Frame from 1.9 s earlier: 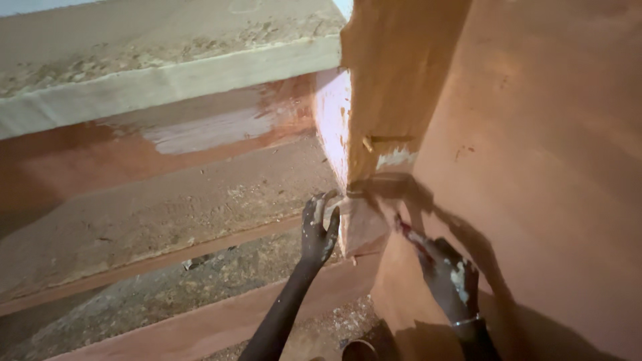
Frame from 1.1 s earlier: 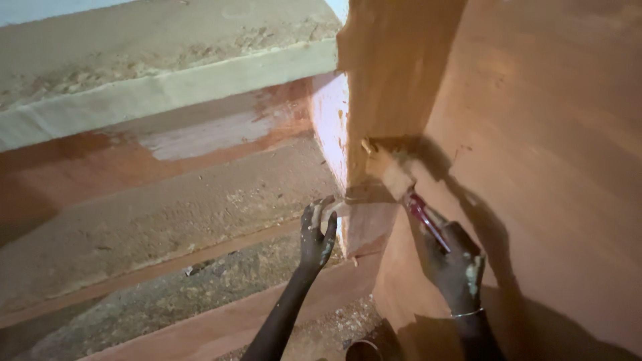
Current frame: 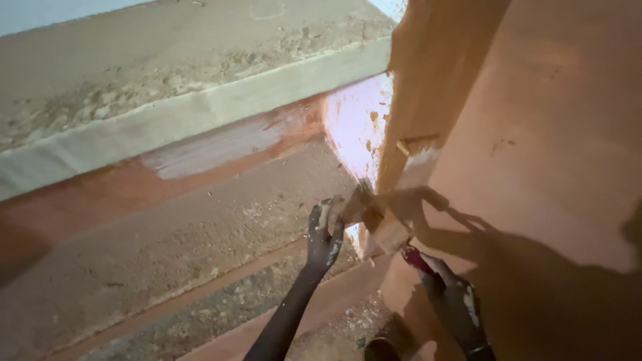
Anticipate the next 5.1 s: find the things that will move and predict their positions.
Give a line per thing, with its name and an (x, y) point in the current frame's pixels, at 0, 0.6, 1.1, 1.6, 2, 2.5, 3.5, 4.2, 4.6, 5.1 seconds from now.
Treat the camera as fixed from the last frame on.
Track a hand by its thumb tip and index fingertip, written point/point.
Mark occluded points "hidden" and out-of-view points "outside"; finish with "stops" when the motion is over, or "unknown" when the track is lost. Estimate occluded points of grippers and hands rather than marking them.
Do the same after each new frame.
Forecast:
wide paintbrush with red handle: (399, 244) (414, 221) (440, 183) (418, 201) (476, 179) (434, 192) (429, 198) (421, 218) (456, 170) (438, 191)
left hand: (338, 219)/(336, 200) (346, 214)/(344, 197) (356, 214)/(349, 198) (357, 225)/(354, 210) (350, 224)/(347, 208) (366, 223)/(361, 209) (378, 227)/(376, 214) (382, 226)/(378, 211) (381, 225)/(380, 212) (373, 238)/(372, 226)
right hand: (429, 270)/(428, 252) (437, 259)/(442, 241) (468, 223)/(471, 203) (453, 229)/(454, 209) (474, 226)/(478, 221) (458, 229)/(461, 215) (451, 234)/(451, 221) (447, 241)/(442, 228) (469, 220)/(475, 201) (460, 228)/(462, 217)

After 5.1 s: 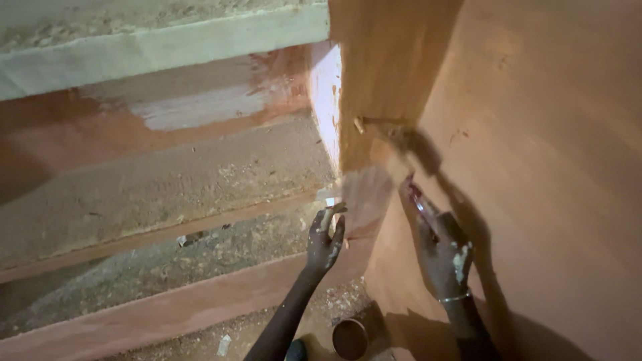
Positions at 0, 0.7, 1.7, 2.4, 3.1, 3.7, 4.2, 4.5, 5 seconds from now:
wide paintbrush with red handle: (408, 180) (399, 186) (382, 204) outside (350, 356) (355, 360) stops
left hand: (342, 217)/(343, 207) (332, 210)/(335, 199) (339, 212)/(337, 203) outside/(330, 348) outside outside outside outside outside
right hand: (423, 220)/(426, 210) (414, 230)/(420, 220) (395, 243)/(404, 229) outside (347, 357)/outside outside outside outside (353, 353)/outside

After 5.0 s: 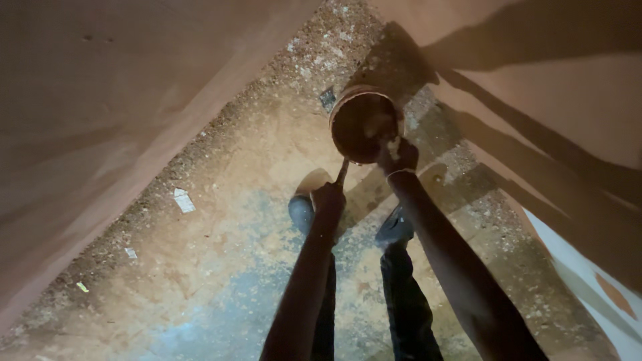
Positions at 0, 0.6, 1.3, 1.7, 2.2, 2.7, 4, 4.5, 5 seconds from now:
wide paintbrush with red handle: (382, 132) (392, 137) (427, 174) (399, 168) (427, 171) (417, 167) (430, 171) (424, 169) (404, 177)
left hand: (340, 183)/(345, 157) (340, 184)/(350, 144) (340, 185)/(348, 150) (340, 182)/(347, 155) (340, 186)/(349, 149) (339, 182)/(348, 146) (341, 183)/(341, 178) (340, 183)/(346, 153) (340, 180)/(345, 158)
right hand: (374, 131)/(380, 141) (398, 158)/(405, 137) (445, 205)/(441, 181) (417, 185)/(404, 196) (450, 195)/(440, 194) (433, 191)/(431, 180) (442, 203)/(437, 197) (438, 199)/(439, 188) (423, 205)/(418, 183)

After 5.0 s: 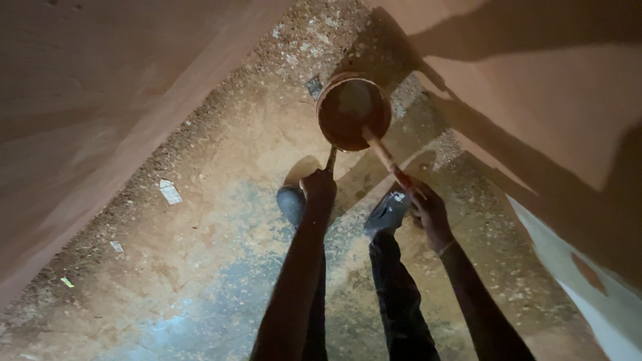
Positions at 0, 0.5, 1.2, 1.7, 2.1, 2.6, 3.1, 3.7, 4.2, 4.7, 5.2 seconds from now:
wide paintbrush with red handle: (390, 163) (418, 152) (424, 155) (412, 153) (400, 158) (429, 164) (466, 156) hidden hidden hidden hidden
left hand: (328, 168)/(332, 147) (328, 169)/(331, 147) (329, 170)/(333, 136) (327, 169)/(334, 138) (326, 165)/(330, 138) (344, 189)/(339, 152) (395, 250)/(380, 207) unknown
right hand: (409, 191)/(404, 170) (438, 180)/(431, 169) (434, 191)/(436, 170) (429, 180)/(415, 167) (418, 187)/(414, 169) (443, 198)/(439, 181) (463, 211)/(466, 176) unknown

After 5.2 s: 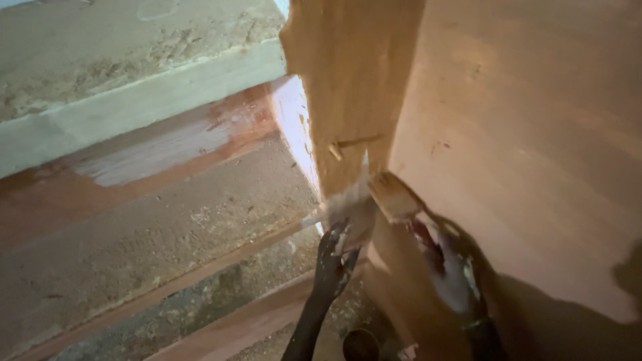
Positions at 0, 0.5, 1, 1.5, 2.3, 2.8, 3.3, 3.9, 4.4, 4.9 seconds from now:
wide paintbrush with red handle: (409, 216) (396, 195) (424, 164) (406, 217) (409, 208) (390, 181) (397, 182) (372, 227) (381, 209) (461, 104)
left hand: (357, 250)/(349, 226) (358, 240)/(344, 216) (359, 246)/(347, 221) (359, 247)/(350, 221) (354, 252)/(344, 227) (352, 241)/(340, 219) (341, 237)/(328, 215) (325, 251)/(319, 230) (336, 249)/(328, 226) (361, 231)/(353, 210)
right hand: (423, 230)/(437, 209) (416, 238)/(427, 212) (442, 213)/(456, 193) (421, 218)/(435, 197) (426, 217)/(436, 196) (421, 198)/(429, 176) (425, 230)/(429, 206) (400, 256)/(392, 234) (401, 243)/(397, 219) (465, 164)/(474, 138)

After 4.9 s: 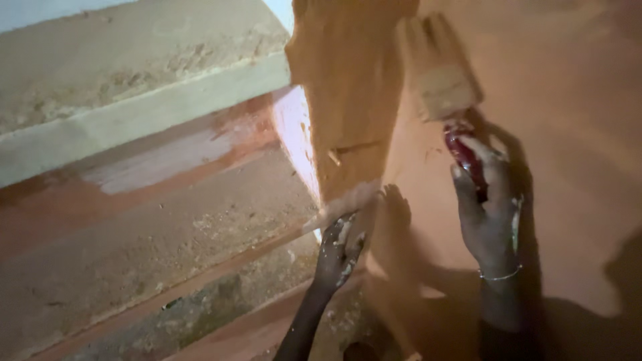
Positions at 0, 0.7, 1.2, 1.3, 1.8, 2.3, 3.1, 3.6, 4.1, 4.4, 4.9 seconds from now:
wide paintbrush with red handle: (451, 112) (422, 161) (394, 202) (390, 231) (388, 176) (375, 208) (399, 190) (370, 241) (415, 212) (365, 249) (376, 219)
left hand: (360, 237)/(351, 216) (358, 248)/(349, 226) (345, 255)/(335, 235) (343, 257)/(334, 237) (333, 252)/(325, 232) (328, 259)/(322, 240) (340, 253)/(330, 236) (335, 258)/(329, 241) (338, 269)/(336, 252) (336, 271)/(336, 253) (340, 261)/(342, 245)
right hand: (457, 168)/(464, 144) (445, 194)/(444, 175) (416, 236)/(413, 215) (410, 255)/(405, 232) (411, 228)/(398, 213) (402, 255)/(410, 230) (425, 238)/(436, 213) (382, 277)/(392, 254) (402, 261)/(423, 241) (375, 289)/(379, 268) (376, 277)/(387, 249)

